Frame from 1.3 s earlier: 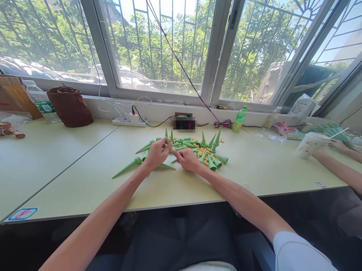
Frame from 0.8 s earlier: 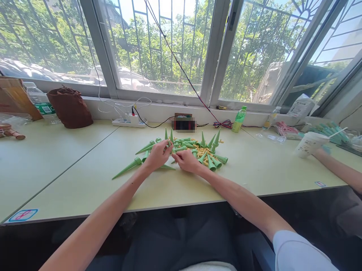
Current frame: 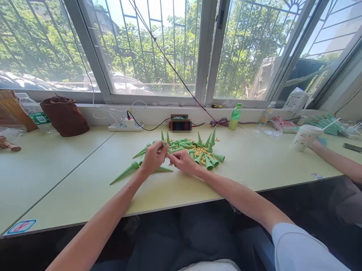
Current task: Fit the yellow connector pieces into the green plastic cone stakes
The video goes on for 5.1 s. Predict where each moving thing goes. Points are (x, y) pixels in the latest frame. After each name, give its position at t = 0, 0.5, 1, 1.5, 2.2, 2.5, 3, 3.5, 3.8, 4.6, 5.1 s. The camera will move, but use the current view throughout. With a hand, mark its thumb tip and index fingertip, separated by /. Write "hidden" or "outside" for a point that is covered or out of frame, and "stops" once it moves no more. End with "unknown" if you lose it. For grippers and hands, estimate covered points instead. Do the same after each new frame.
green plastic cone stake: (163, 146) (160, 144) (146, 131) (154, 136) (154, 137) (155, 140) stops
green plastic cone stake: hidden hidden hidden hidden hidden hidden hidden (148, 150) (149, 151) (151, 149) (152, 141)
left hand: (168, 146)/(167, 149) (164, 144)/(163, 147) (152, 131)/(150, 137) (156, 132)/(156, 136) (158, 139)/(155, 143) (150, 144)/(148, 145) (152, 148)/(150, 148) (156, 150)/(153, 149) (154, 151)/(153, 153) (152, 147)/(152, 148) (147, 140)/(149, 139)
right hand: (167, 155)/(172, 166) (166, 155)/(172, 166) (165, 160)/(174, 167) (165, 161)/(174, 167) (166, 162)/(175, 168) (165, 163)/(175, 167) (166, 163)/(176, 168) (167, 162)/(176, 167) (167, 162)/(176, 168) (167, 160)/(177, 165) (179, 144)/(186, 151)

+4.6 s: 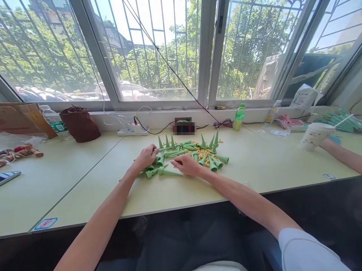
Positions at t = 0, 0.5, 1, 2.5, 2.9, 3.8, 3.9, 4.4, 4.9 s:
green plastic cone stake: (157, 151) (157, 144) (159, 146) (156, 143) (157, 145) (186, 153) stops
left hand: (158, 149)/(158, 151) (153, 143)/(155, 142) (155, 143)/(157, 143) (161, 143)/(160, 141) (164, 145)/(163, 143) (186, 143)/(185, 146) (187, 144)/(186, 147) (190, 148)/(187, 149) (186, 146)/(184, 149)
right hand: (172, 162)/(182, 167) (183, 146)/(190, 153) (194, 146)/(194, 150) (191, 147)/(187, 149) (194, 146)/(189, 148) (200, 153)/(196, 152) (200, 152)/(195, 152) (198, 152)/(195, 151) (194, 146)/(192, 148)

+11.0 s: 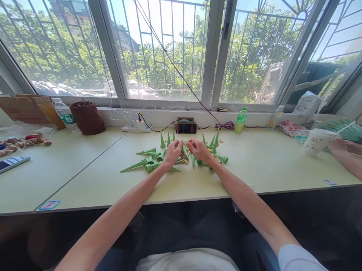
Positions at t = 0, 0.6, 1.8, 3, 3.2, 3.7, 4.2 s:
green plastic cone stake: (185, 151) (187, 152) (187, 144) (188, 142) (187, 144) (188, 140) (190, 140)
left hand: (185, 140)/(183, 147) (189, 144)/(186, 147) (180, 137)/(182, 143) (187, 140)/(190, 141) (185, 139)/(186, 145) (192, 147)/(189, 150) (188, 141)/(187, 144)
right hand: (186, 143)/(188, 147) (187, 141)/(195, 150) (191, 137)/(195, 148) (192, 137)/(197, 148) (191, 137)/(196, 148) (191, 137)/(197, 147) (194, 135)/(198, 146)

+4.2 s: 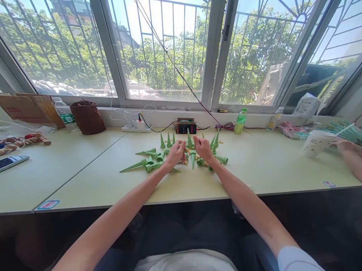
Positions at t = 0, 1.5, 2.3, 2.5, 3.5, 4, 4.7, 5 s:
green plastic cone stake: (189, 140) (188, 143) (188, 146) (186, 149) (189, 145) stops

